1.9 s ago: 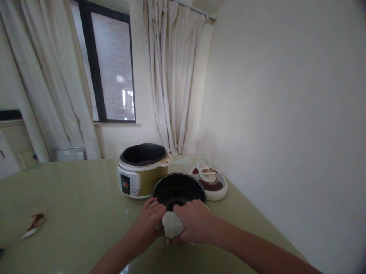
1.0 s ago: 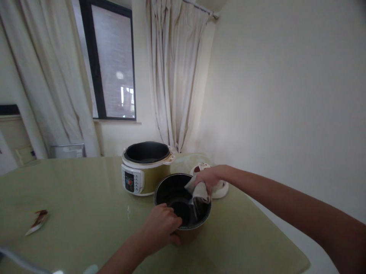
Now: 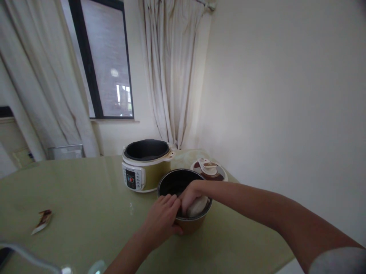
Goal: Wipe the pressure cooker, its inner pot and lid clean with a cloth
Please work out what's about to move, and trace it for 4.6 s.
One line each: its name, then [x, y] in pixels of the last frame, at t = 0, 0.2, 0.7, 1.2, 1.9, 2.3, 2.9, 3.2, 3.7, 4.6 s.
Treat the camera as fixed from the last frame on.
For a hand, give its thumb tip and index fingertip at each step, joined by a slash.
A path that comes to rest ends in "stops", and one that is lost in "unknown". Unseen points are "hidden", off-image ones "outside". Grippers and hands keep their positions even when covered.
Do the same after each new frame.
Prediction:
copper-colored inner pot with black lining: [184, 201] [184, 200] [186, 198] [187, 198] [185, 198] [186, 200] [211, 182] [206, 150] [189, 146] [185, 147]
beige patterned cloth: [197, 205] [187, 206] [191, 207] [186, 182] [197, 186] [208, 189] [235, 202] [231, 201] [227, 198] [227, 199]
left hand: [179, 236]/[179, 212] [179, 227]/[182, 194] [178, 226]/[181, 184] [183, 233]/[177, 217] [180, 233]/[175, 217] [180, 229]/[178, 218] [203, 202]/[201, 203] [205, 160]/[204, 159] [193, 153]/[193, 152] [173, 163]/[168, 148]
right hand: [180, 219]/[181, 214] [167, 202]/[160, 204] [174, 209]/[170, 206] [185, 188]/[186, 192] unknown

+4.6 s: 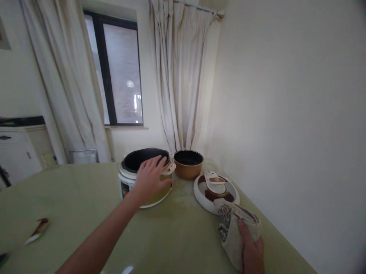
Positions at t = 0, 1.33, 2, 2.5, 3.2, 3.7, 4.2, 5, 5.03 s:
beige patterned cloth: [236, 231] hidden [148, 210] [189, 189] [180, 174] [177, 175] [178, 171] [172, 174] [172, 173]
gold and white pressure cooker body: [146, 179] [168, 206] [168, 209] [165, 217] stops
left hand: [171, 178]/[167, 160] [187, 210]/[185, 193] [150, 211]/[144, 184] [158, 213]/[145, 183] [169, 169]/[168, 152] [165, 167]/[162, 165] [165, 171]/[161, 155] [164, 154]/[170, 149] [165, 152]/[171, 146]

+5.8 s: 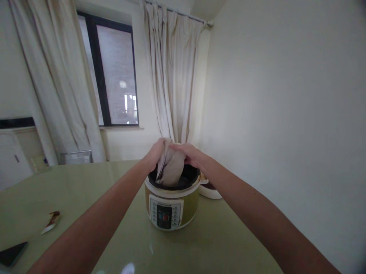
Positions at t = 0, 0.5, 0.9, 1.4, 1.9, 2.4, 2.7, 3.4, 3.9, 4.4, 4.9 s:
beige patterned cloth: [170, 164] [173, 164] [176, 166] [166, 194] [158, 189] [186, 181] [163, 188] [170, 180] [189, 178] [173, 189] [187, 181]
left hand: [166, 137]/[171, 142] [172, 147]/[165, 144] [164, 174]/[171, 162] [158, 170]/[160, 178] [156, 172]/[156, 185] [155, 170]/[154, 184] [158, 172]/[153, 181] [164, 174]/[165, 181] [168, 175]/[164, 189] [163, 182]/[161, 193] [164, 183]/[164, 194]
right hand: [172, 145]/[176, 143] [182, 146]/[184, 132] [181, 173]/[177, 161] [165, 212]/[170, 186] [151, 200]/[168, 185] [191, 192]/[187, 177] [159, 211]/[160, 184] [168, 189]/[175, 178] [199, 180]/[193, 174] [180, 197]/[175, 186] [194, 185]/[190, 179]

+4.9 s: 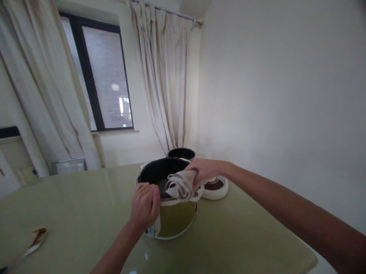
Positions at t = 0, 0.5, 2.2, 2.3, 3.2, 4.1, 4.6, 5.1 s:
beige patterned cloth: [182, 185] [189, 168] [171, 191] [178, 189] [172, 184] [175, 188] [169, 192] [158, 193]
left hand: [157, 189]/[157, 201] [158, 188]/[158, 201] [158, 190]/[160, 195] [157, 190]/[159, 195] [154, 191]/[155, 178] [140, 182]/[150, 175] [138, 183]/[149, 176] [137, 182]/[149, 178]
right hand: [190, 189]/[185, 183] [199, 169]/[193, 166] [175, 194]/[167, 195] [180, 188]/[174, 191] [152, 186]/[151, 188] [183, 198]/[169, 188] [173, 204]/[160, 189] [165, 204]/[154, 188]

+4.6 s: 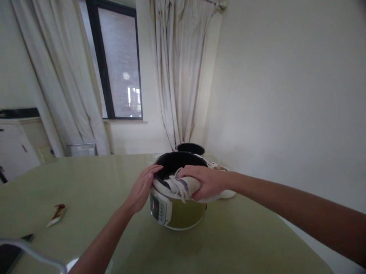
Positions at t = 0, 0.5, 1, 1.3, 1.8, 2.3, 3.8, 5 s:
beige patterned cloth: [185, 186] [174, 185] [160, 181] [197, 180] [192, 185] [189, 186] [198, 177] [191, 209]
left hand: [152, 174]/[162, 168] [152, 172]/[162, 169] [149, 170]/[160, 168] [155, 171]/[164, 169] [165, 181]/[170, 171] [168, 178]/[174, 176] [169, 175]/[166, 189] [186, 183]/[184, 184]
right hand: [188, 199]/[176, 182] [181, 198]/[169, 180] [159, 193]/[156, 174] [206, 196]/[190, 183] [203, 204]/[189, 184] [198, 204]/[191, 185] [199, 197]/[195, 179] [179, 230]/[174, 225]

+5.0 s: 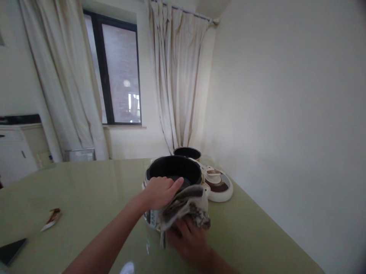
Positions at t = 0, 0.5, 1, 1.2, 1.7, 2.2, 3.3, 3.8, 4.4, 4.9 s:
beige patterned cloth: [183, 211] [171, 225] [171, 229] [175, 229] [172, 226] [173, 226] [178, 222] [205, 196] [194, 219] [181, 225]
gold and white pressure cooker body: [174, 194] [174, 195] [174, 194] [173, 193] [173, 194] [172, 192] [172, 192] [172, 192] [173, 194] [162, 197]
left hand: [178, 185]/[177, 187] [186, 182]/[173, 198] [193, 187]/[182, 196] [194, 195]/[181, 196] [193, 195]/[180, 196] [193, 202]/[186, 191] [190, 189]/[179, 195] [193, 195]/[178, 195] [176, 199]/[166, 189] [176, 200]/[163, 193]
right hand: [171, 231]/[165, 226] [162, 245]/[157, 230] [154, 245]/[153, 232] [165, 247]/[162, 240] [162, 241]/[160, 233] [155, 237]/[155, 230] [173, 231]/[168, 222] [211, 181]/[207, 178] [203, 197]/[204, 192] [188, 202]/[193, 196]

